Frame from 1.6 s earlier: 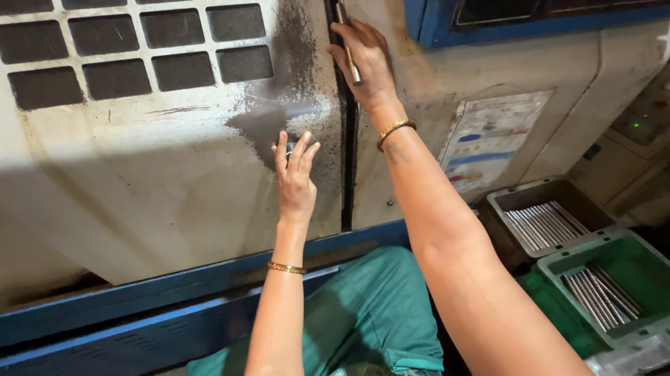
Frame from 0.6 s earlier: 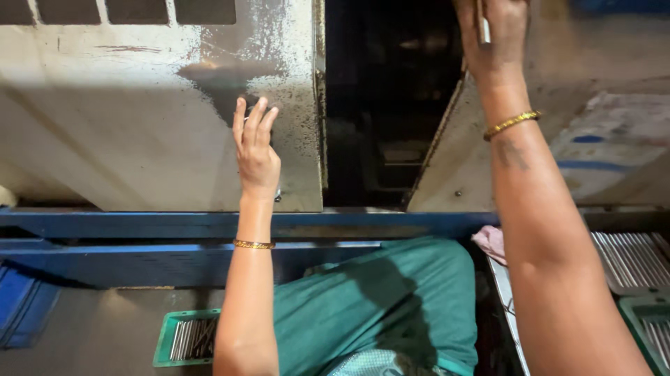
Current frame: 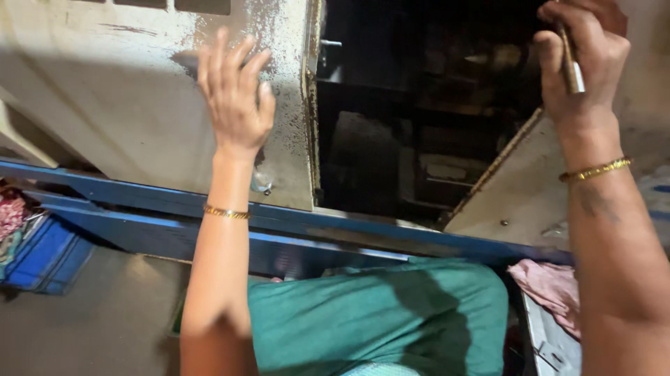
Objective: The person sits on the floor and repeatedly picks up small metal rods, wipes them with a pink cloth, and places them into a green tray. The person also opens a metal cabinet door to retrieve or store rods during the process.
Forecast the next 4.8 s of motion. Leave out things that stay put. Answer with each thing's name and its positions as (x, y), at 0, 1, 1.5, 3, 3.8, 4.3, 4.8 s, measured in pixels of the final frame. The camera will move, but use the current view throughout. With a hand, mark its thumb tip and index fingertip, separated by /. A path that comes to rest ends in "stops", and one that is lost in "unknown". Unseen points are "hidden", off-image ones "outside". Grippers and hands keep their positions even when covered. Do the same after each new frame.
sliding machine door with window grid and handle: (157, 63) (177, 62) stops
sliding machine door with paper chart: (633, 136) (530, 177) stops
dull steel rod: (569, 57) (370, 56) (379, 55) (346, 47) stops
shiny machined steel rod: (330, 43) (341, 44) (369, 67) (350, 63) (356, 65) (355, 64) (354, 69)
left hand: (266, 80)/(267, 53) (321, 34)/outside (318, 34)/outside (317, 33)/outside (318, 33)/outside (316, 33)/outside (308, 38)/outside
right hand: (543, 33)/(548, 17) (362, 37)/(352, 33) (411, 40)/(383, 48) (340, 56)/(366, 47) (337, 63)/(364, 49) (335, 60)/(366, 46) (337, 65)/(368, 46)

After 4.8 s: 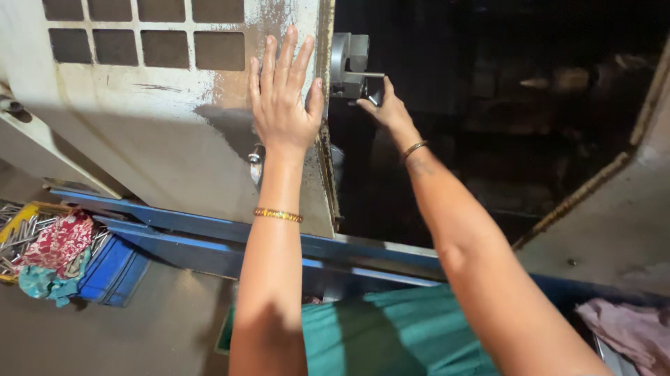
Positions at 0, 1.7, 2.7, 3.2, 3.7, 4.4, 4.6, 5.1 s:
sliding machine door with window grid and handle: (188, 110) (257, 110) (349, 125) (336, 186) stops
shiny machined steel rod: (372, 98) hidden (532, 298) (479, 336) (480, 357) stops
left hand: (317, 80)/(309, 38) (357, 194)/(347, 192) (495, 271)/(476, 238) (501, 358)/(494, 325) (502, 368)/(489, 347) (483, 346)/(484, 347) stops

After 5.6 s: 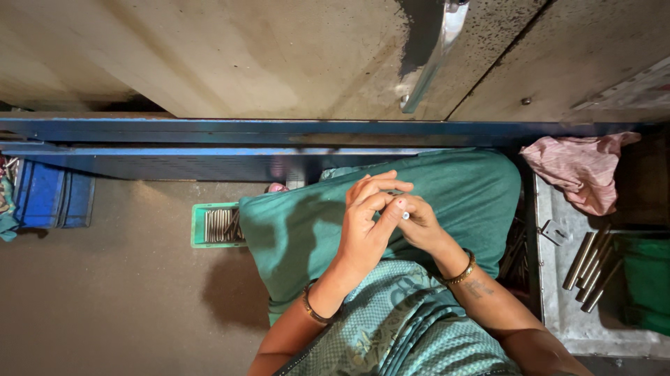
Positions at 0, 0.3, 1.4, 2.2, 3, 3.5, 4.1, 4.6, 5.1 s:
shiny machined steel rod: (405, 215) (406, 213) (411, 212) (516, 193) (626, 242) (612, 226) (465, 202) (458, 213) (457, 212)
small slotted metal gauge: (553, 233) (553, 233) (553, 233) hidden (563, 232) (559, 235) (446, 191) (445, 202) (447, 206)
left hand: (404, 203)/(408, 208) (408, 213)/(409, 208) (412, 221)/(415, 203) (494, 240)/(505, 233) (550, 237)/(558, 231) (546, 234)/(550, 235) (443, 163)/(448, 187) (445, 172)/(446, 198) (448, 174)/(449, 199)
right hand: (392, 213)/(384, 203) (394, 213)/(388, 207) (397, 212)/(392, 205) (520, 204)/(522, 187) (621, 251)/(624, 243) (615, 235)/(608, 223) (476, 211)/(467, 205) (466, 222)/(457, 222) (462, 219)/(457, 226)

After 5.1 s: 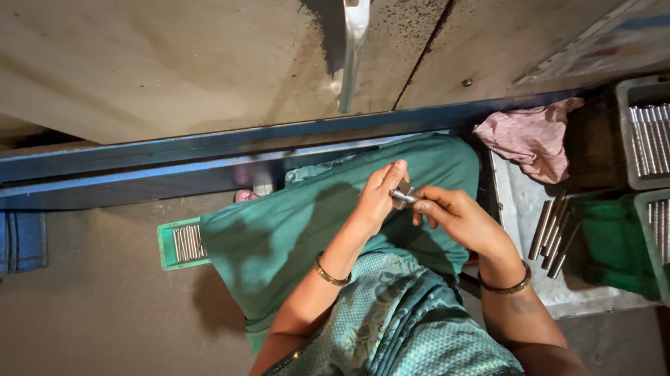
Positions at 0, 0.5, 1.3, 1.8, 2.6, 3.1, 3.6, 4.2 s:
shiny machined steel rod: (411, 200) (415, 183) (406, 189) (405, 191) (532, 170) outside (496, 145) (458, 154)
small slotted metal gauge: (402, 194) (391, 179) (391, 184) (394, 186) (502, 206) (524, 205) (526, 204) (529, 203)
left hand: (399, 163)/(404, 186) (384, 153)/(389, 177) (385, 153)/(390, 178) (387, 155)/(391, 181) (498, 198)/(492, 198) (506, 204)/(516, 198) (487, 177)/(488, 173) (464, 150)/(468, 143)
right hand: (417, 206)/(414, 213) (428, 198)/(417, 185) (413, 202)/(411, 182) (412, 203)/(410, 185) (534, 187)/(539, 169) outside (502, 159)/(502, 144) (467, 170)/(469, 158)

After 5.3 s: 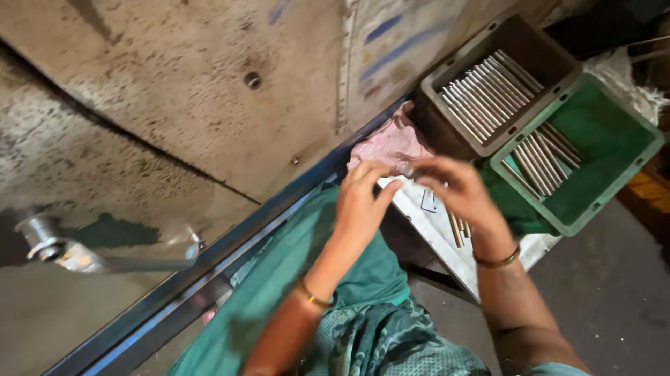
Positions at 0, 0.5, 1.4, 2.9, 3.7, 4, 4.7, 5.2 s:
shiny machined steel rod: (408, 170) (479, 89) hidden hidden hidden hidden hidden hidden
pink cloth: (393, 144) (393, 144) (383, 148) (223, 291) (227, 309) (218, 344) (195, 326) (240, 323)
left hand: (398, 184)/(391, 172) (466, 169)/(466, 133) (438, 170)/(445, 140) (200, 329)/(183, 314) (259, 318)/(229, 297) (239, 328)/(198, 314) (216, 327)/(165, 300) (267, 308)/(249, 280)
right hand: (421, 180)/(417, 163) (480, 97)/(483, 83) (493, 99)/(489, 81) (241, 266)/(213, 242) (219, 371)/(194, 329) outside/(186, 347) outside/(179, 350) (275, 371)/(189, 328)

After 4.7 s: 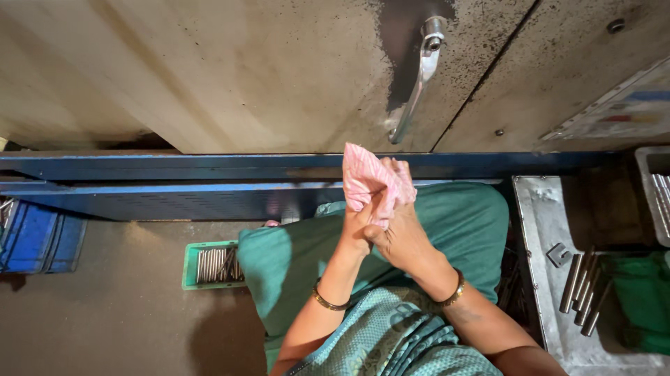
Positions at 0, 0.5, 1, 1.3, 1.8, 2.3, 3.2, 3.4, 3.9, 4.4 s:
pink cloth: (374, 183) (404, 204) (409, 198) (390, 188) (389, 187) (416, 215) (414, 219) (424, 226) (581, 223) (577, 201)
left hand: (386, 195)/(358, 155) (405, 218)/(405, 191) (405, 220)/(402, 220) (400, 217)/(390, 178) (385, 186)/(373, 155) (427, 214)/(412, 190) (414, 224)/(431, 225) (421, 217)/(432, 207) (495, 242)/(502, 218) (584, 275)/(596, 265)
right hand: (367, 232)/(367, 185) (478, 222)/(409, 166) (434, 213)/(420, 152) (401, 237)/(393, 168) (370, 231)/(372, 189) (406, 202)/(405, 165) (404, 252)/(400, 210) (450, 221)/(428, 200) (606, 213)/(598, 201) (616, 230)/(630, 220)

